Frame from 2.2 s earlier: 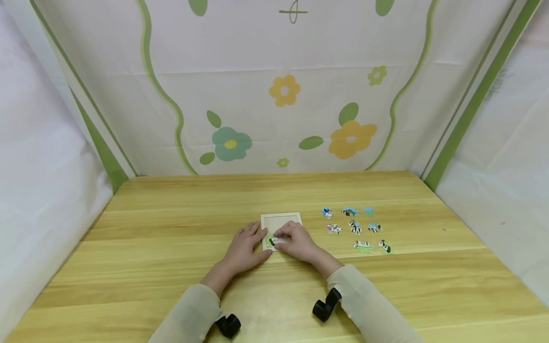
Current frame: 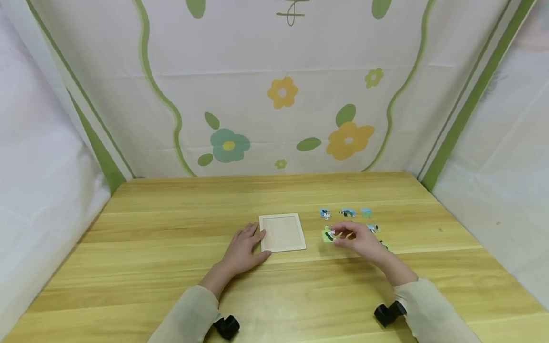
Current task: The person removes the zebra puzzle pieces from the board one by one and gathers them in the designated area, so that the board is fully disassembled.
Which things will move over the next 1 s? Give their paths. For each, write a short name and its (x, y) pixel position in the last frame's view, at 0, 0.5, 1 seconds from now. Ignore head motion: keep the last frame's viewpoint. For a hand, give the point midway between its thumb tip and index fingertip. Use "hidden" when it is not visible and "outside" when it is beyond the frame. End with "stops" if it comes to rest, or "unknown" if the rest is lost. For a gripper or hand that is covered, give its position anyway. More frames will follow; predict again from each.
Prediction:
green corner zebra puzzle piece: (329, 235) (337, 242) (335, 245)
right hand: (333, 237) (341, 245) (339, 248)

